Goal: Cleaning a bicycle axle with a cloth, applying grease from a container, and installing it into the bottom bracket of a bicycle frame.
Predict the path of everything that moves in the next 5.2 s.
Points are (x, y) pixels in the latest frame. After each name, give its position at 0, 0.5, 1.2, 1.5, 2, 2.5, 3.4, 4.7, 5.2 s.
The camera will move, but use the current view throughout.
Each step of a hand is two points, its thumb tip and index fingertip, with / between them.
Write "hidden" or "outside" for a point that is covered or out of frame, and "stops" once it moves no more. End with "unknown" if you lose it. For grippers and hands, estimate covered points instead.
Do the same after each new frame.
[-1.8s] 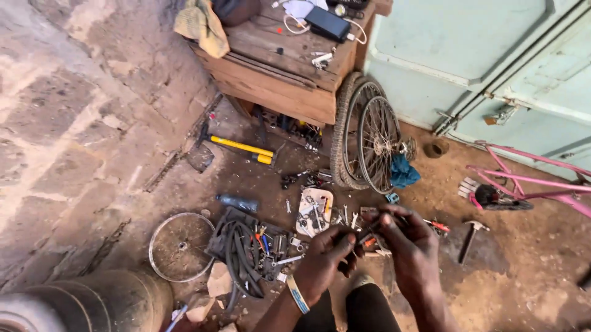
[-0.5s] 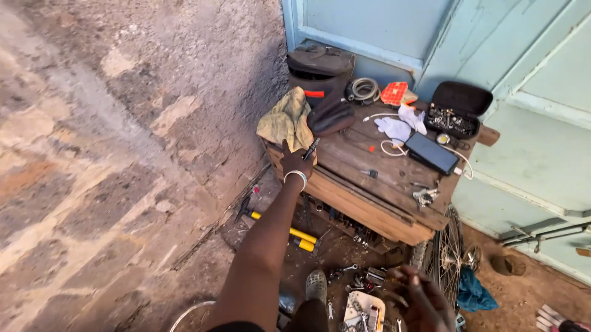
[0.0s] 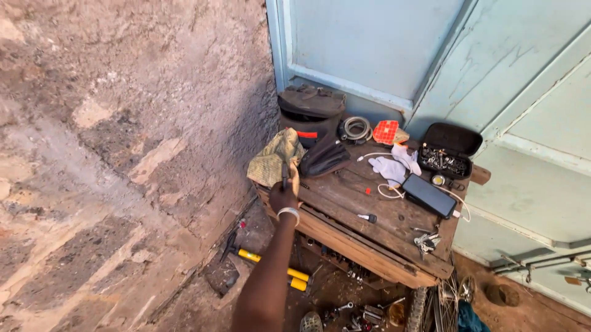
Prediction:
dark metal bicycle axle: (285, 173) outside outside outside outside hidden hidden hidden hidden
yellow cloth: (275, 160) outside hidden hidden hidden hidden hidden hidden hidden
left hand: (292, 180)/(292, 184) outside outside outside outside unknown

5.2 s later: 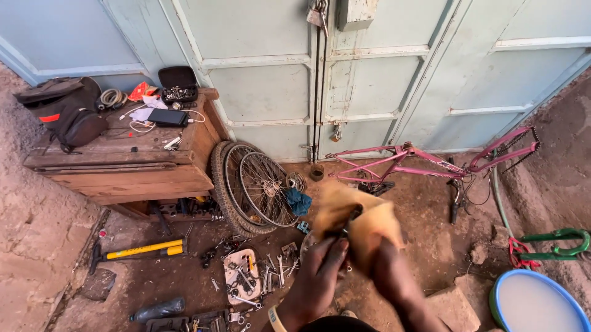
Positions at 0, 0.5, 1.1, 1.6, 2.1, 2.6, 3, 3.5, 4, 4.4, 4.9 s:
dark metal bicycle axle: (346, 226) (339, 237) (326, 230) (316, 236) (302, 225) (348, 234) (375, 218) (345, 232) (343, 225) (341, 220) (339, 213)
yellow cloth: (360, 221) (343, 234) (342, 230) (369, 220) (332, 251) (335, 266) (321, 248) (325, 229) (343, 255) (348, 248) (328, 238)
left hand: (345, 244)/(346, 261) (326, 238)/(337, 268) (338, 243)/(346, 255) (329, 233)/(331, 204) (315, 223)/(329, 228) (348, 249)/(340, 238) (298, 226)/(309, 202) (331, 235)/(319, 204) (346, 218)/(355, 224) (344, 221)/(368, 226) (307, 208)/(335, 197)
right hand: (376, 239)/(360, 234) (348, 253)/(339, 254) (336, 231)/(333, 236) (398, 239)/(354, 218) (326, 272)/(327, 271) (337, 232)/(340, 236) (402, 207)/(406, 219) (361, 239)/(358, 245) (347, 254)/(351, 259) (348, 252)/(346, 258) (349, 229)/(351, 240)

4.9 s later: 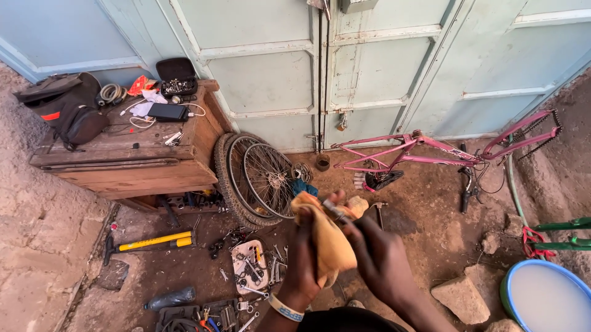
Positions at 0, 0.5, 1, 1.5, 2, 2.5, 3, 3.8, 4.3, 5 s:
dark metal bicycle axle: (338, 214) (339, 210) (338, 213) (337, 216) (336, 220) (368, 218) (337, 229) (357, 212) (340, 223) (318, 211)
yellow cloth: (326, 240) (337, 244) (345, 254) (331, 258) (325, 248) (321, 243) (328, 265) (322, 266) (346, 275) (376, 228)
left hand: (304, 209)/(334, 195) (327, 209)/(336, 211) (346, 214)/(353, 222) (322, 216)/(341, 227) (276, 204)/(323, 195) (278, 212)/(316, 203) (324, 222)/(337, 210) (305, 241)/(316, 232) (339, 229)/(349, 215) (307, 210)/(315, 207)
right hand: (348, 231)/(350, 242) (344, 236)/(332, 221) (344, 249)/(344, 240) (349, 238)/(368, 270) (346, 235)/(334, 231) (379, 230)/(347, 245) (355, 244)/(339, 266) (359, 232)/(363, 216) (354, 240)/(349, 222) (392, 210)/(385, 208)

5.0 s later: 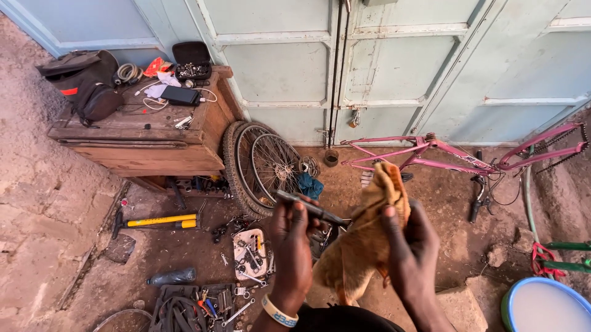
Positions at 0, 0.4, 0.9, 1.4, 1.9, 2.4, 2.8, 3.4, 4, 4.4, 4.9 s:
dark metal bicycle axle: (312, 208) (312, 220) (305, 218) (317, 242) hidden hidden hidden hidden (167, 248) (162, 275) (194, 244)
yellow cloth: (369, 231) (342, 217) (338, 230) (368, 233) (311, 230) (278, 250) (291, 223) (233, 240) (269, 244) (212, 210) (125, 108)
left hand: (301, 207)/(309, 205) (313, 223)/(323, 223) (299, 218)/(308, 214) (301, 238)/(314, 235) (282, 241)/(294, 229) (201, 207)/(207, 219) (225, 227)/(239, 219) (156, 221)/(178, 219) (170, 240)/(173, 234) (170, 266)/(168, 266) (157, 245)/(158, 233)
right hand: (386, 215)/(380, 211) (339, 206)/(332, 184) (340, 234)/(339, 207) (384, 233)/(368, 215) (284, 235)/(278, 221) (234, 252)/(240, 238) (209, 213)/(226, 201) (158, 239)/(160, 216) (207, 222)/(209, 223) (129, 174)/(135, 181) (137, 229)/(144, 219)

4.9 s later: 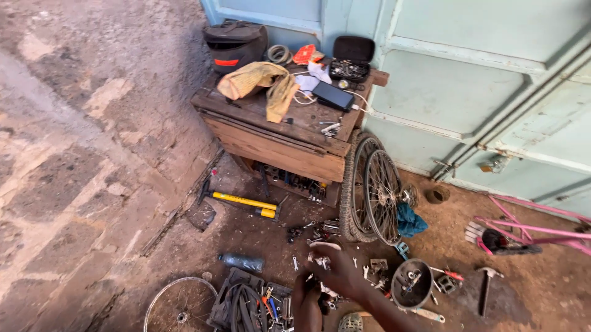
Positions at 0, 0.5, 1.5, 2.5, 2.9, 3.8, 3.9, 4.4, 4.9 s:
dark metal bicycle axle: (365, 304) (456, 296) outside outside (517, 329) (477, 321) (477, 319) (478, 310) (438, 313)
left hand: (318, 286)/(316, 268) (448, 312)/(440, 288) outside outside outside (475, 328)/(475, 329) (474, 326)/(474, 326) (481, 321)/(481, 322) (437, 312)/(432, 316)
right hand: (306, 263)/(307, 249) (466, 301)/(474, 277) outside outside outside/(522, 331) (475, 324)/(472, 322) (474, 324)/(471, 322) (472, 312)/(466, 312) (437, 305)/(430, 295)

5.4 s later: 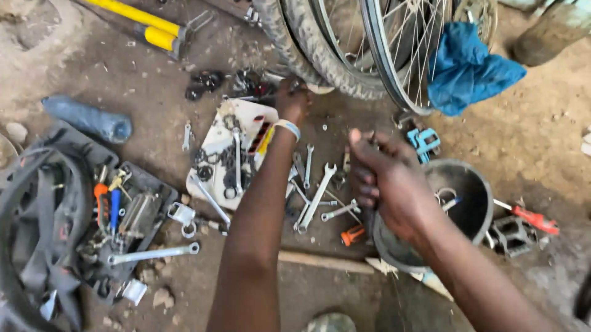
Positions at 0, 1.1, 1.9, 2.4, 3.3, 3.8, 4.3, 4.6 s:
dark metal bicycle axle: (369, 217) (405, 241) outside outside (366, 288) (391, 279) (421, 268) outside
tub of yellow grease: (317, 84) (288, 124) outside (533, 323) stops
ball bearing ring: hidden hidden hidden hidden (425, 200) (439, 194) (529, 205) outside
left hand: (301, 92)/(300, 75) (279, 145)/(276, 149) outside outside (378, 309)/(378, 315) unknown
right hand: (350, 134)/(365, 160) (377, 244)/(375, 252) outside outside (433, 218)/(440, 206) (437, 206)/(436, 221) (531, 209)/(521, 210) outside

